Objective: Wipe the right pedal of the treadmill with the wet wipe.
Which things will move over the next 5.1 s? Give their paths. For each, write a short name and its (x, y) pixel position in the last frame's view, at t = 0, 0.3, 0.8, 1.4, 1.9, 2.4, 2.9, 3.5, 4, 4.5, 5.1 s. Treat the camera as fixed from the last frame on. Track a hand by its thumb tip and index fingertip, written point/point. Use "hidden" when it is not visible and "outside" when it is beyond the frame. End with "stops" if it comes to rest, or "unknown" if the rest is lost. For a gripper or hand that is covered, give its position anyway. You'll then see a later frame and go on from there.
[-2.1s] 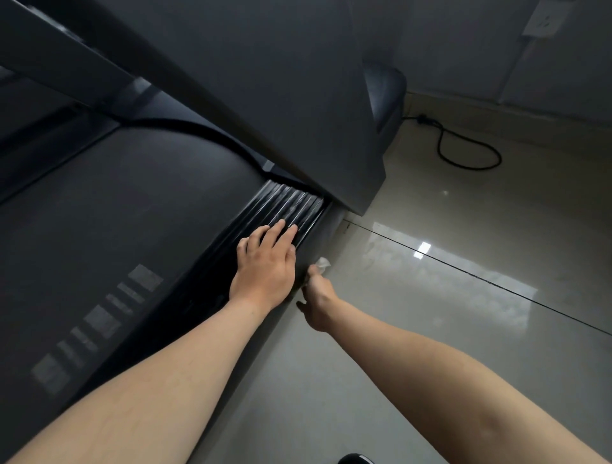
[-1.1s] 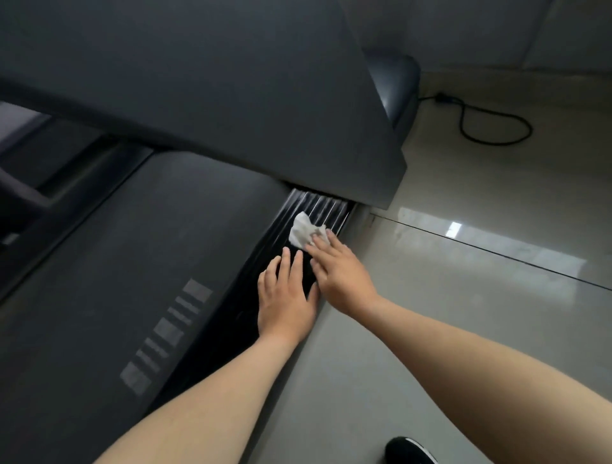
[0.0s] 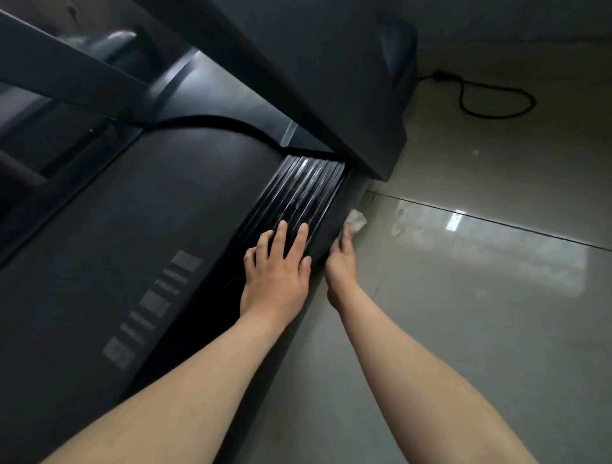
white wet wipe: (355, 222) (346, 244) (355, 222) (332, 237) (330, 266) (320, 213) (269, 207) (242, 213) (199, 283) (265, 241) (320, 244)
left hand: (304, 257)/(299, 223) (305, 258)/(299, 224) (304, 255)/(299, 221) (293, 274)/(284, 241) (294, 273)/(287, 243) (259, 286)/(243, 257) (246, 290)/(218, 263) (215, 295)/(194, 267) (186, 296)/(172, 271) (218, 293)/(220, 266) (267, 308)/(262, 275)
right hand: (334, 240)/(342, 222) (329, 267)/(337, 246) (337, 236)/(344, 220) (319, 241)/(322, 227) (322, 267)/(329, 257) (309, 238)/(311, 206) (272, 229)/(265, 206) (242, 237)/(235, 215) (213, 314)/(194, 291) (262, 275)/(259, 243) (301, 260)/(321, 240)

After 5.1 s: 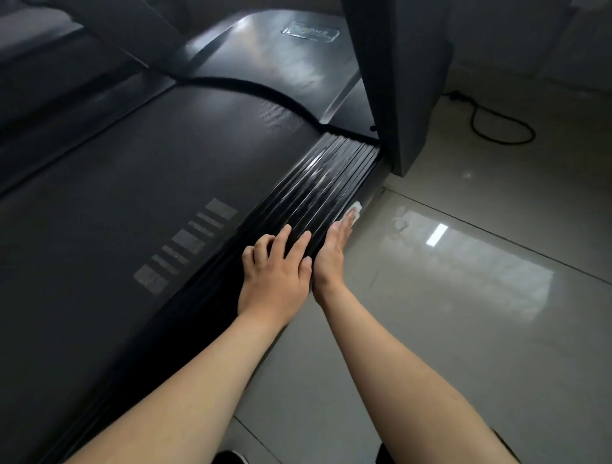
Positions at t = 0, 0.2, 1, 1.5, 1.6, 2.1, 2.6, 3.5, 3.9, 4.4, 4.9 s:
white wet wipe: (354, 211) (351, 231) (341, 244) (342, 228) (341, 234) (336, 256) (330, 265) (258, 242) (255, 214) (264, 214) (258, 211)
left hand: (304, 257)/(301, 228) (304, 255)/(302, 229) (300, 258)/(301, 235) (297, 261)/(297, 237) (298, 260)/(296, 237) (300, 259)/(299, 237) (296, 261)/(297, 237) (234, 288)/(210, 264) (227, 287)/(203, 264) (222, 294)/(207, 262) (218, 295)/(183, 272)
right hand: (336, 222)/(353, 209) (342, 228)/(352, 222) (326, 245)/(331, 241) (323, 236)/(340, 224) (324, 241)/(337, 229) (325, 254)/(321, 253) (316, 269)/(313, 260) (261, 272)/(250, 240) (251, 237)/(247, 214) (264, 236)/(257, 212) (257, 233)/(251, 212)

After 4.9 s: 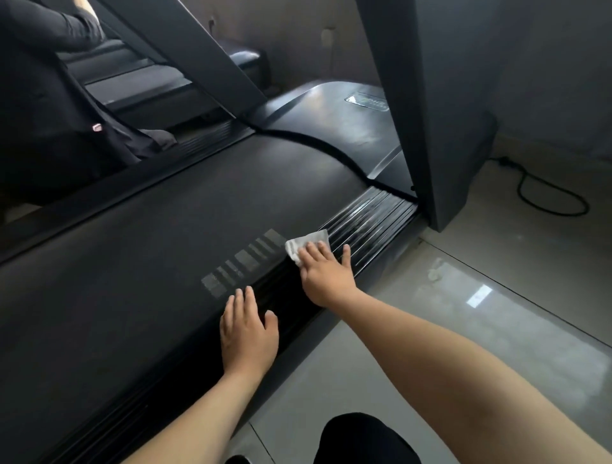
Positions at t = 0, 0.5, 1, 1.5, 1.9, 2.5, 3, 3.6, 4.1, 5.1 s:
white wet wipe: (307, 245) (285, 258) (250, 284) (306, 283) (356, 295) (345, 315) (340, 322) (336, 314) (249, 332) (251, 280)
left hand: (266, 307)/(243, 284) (256, 316)/(233, 294) (252, 322)/(232, 297) (276, 326)/(265, 298) (300, 330)/(295, 301) (300, 331)/(294, 304) (299, 329)/(295, 298) (275, 341)/(284, 304) (237, 346)/(230, 306) (213, 328)/(215, 294)
right hand: (304, 262)/(301, 244) (286, 278)/(279, 258) (257, 311)/(243, 290) (302, 308)/(300, 282) (336, 304)/(356, 291) (328, 319)/(339, 314) (320, 321)/(317, 318) (318, 322)/(322, 309) (231, 365)/(250, 332) (245, 305)/(247, 279)

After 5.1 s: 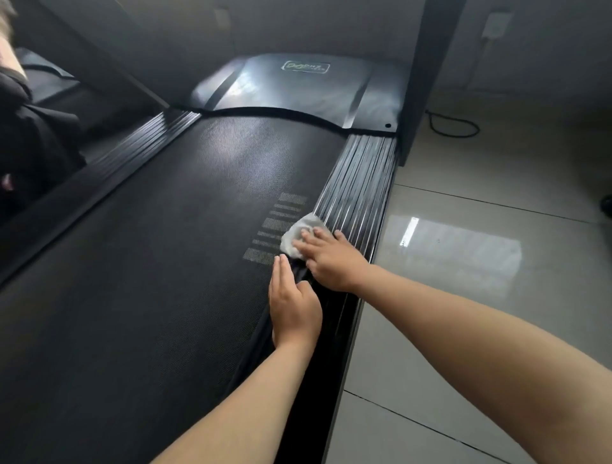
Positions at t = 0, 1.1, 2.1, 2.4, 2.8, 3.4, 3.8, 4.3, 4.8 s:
white wet wipe: (301, 234) (350, 230) (380, 250) (371, 295) (387, 241) (372, 250) (369, 308) (370, 292) (371, 255)
left hand: (294, 285)/(277, 256) (325, 285)/(314, 253) (366, 285)/(359, 256) (364, 286)/(359, 257) (362, 284)/(357, 257) (354, 281)/(350, 255) (350, 290)/(353, 264) (337, 325)/(335, 296) (336, 323)/(329, 292)
right hand: (306, 258)/(293, 237) (348, 252)/(346, 230) (371, 263)/(366, 253) (363, 297)/(340, 303) (376, 249)/(368, 236) (366, 267)/(367, 246) (364, 310)/(340, 318) (363, 309)/(355, 294) (368, 266)/(360, 255)

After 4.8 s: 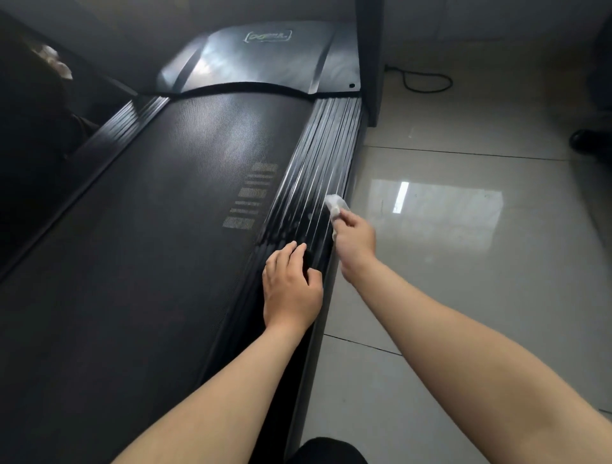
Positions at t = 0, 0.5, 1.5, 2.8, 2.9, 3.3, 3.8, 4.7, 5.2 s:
white wet wipe: (336, 206) (317, 188) (254, 262) (272, 286) (288, 280) (323, 257) (330, 320) (333, 311) (329, 298)
left hand: (308, 267)/(300, 242) (288, 268)/(285, 237) (244, 306)/(228, 275) (258, 306)/(251, 279) (278, 306)/(273, 279) (311, 302)/(301, 276) (317, 304)/(302, 277) (316, 303)/(300, 278) (290, 322)/(276, 295)
right hand: (334, 216)/(326, 207) (315, 208)/(313, 189) (267, 286)/(255, 261) (275, 314)/(264, 289) (291, 310)/(279, 290) (326, 268)/(328, 265) (328, 326)/(325, 321) (329, 318)/(320, 312) (327, 301)/(326, 296)

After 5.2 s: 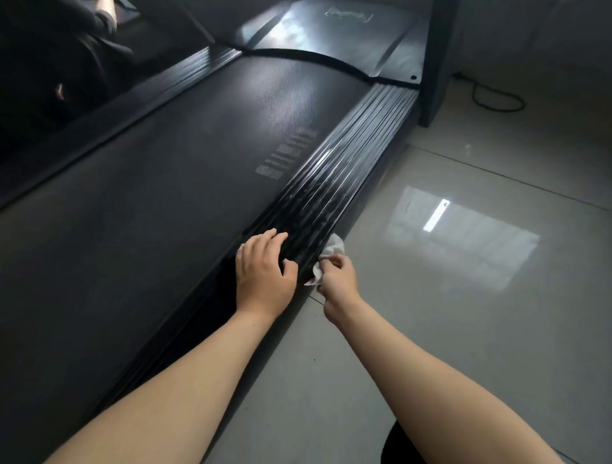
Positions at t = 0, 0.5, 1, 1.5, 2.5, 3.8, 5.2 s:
white wet wipe: (328, 255) (261, 251) (280, 197) (278, 188) (299, 215) (244, 224) (306, 285)
left hand: (287, 257)/(282, 234) (261, 272)/(233, 246) (231, 275)/(222, 246) (221, 277)/(216, 246) (229, 268)/(237, 249) (209, 305)/(193, 280) (270, 326)/(260, 291)
right hand: (325, 257)/(326, 252) (267, 271)/(265, 271) (294, 226)/(277, 202) (275, 213)/(278, 194) (295, 244)/(294, 222) (239, 256)/(238, 232) (301, 299)/(300, 287)

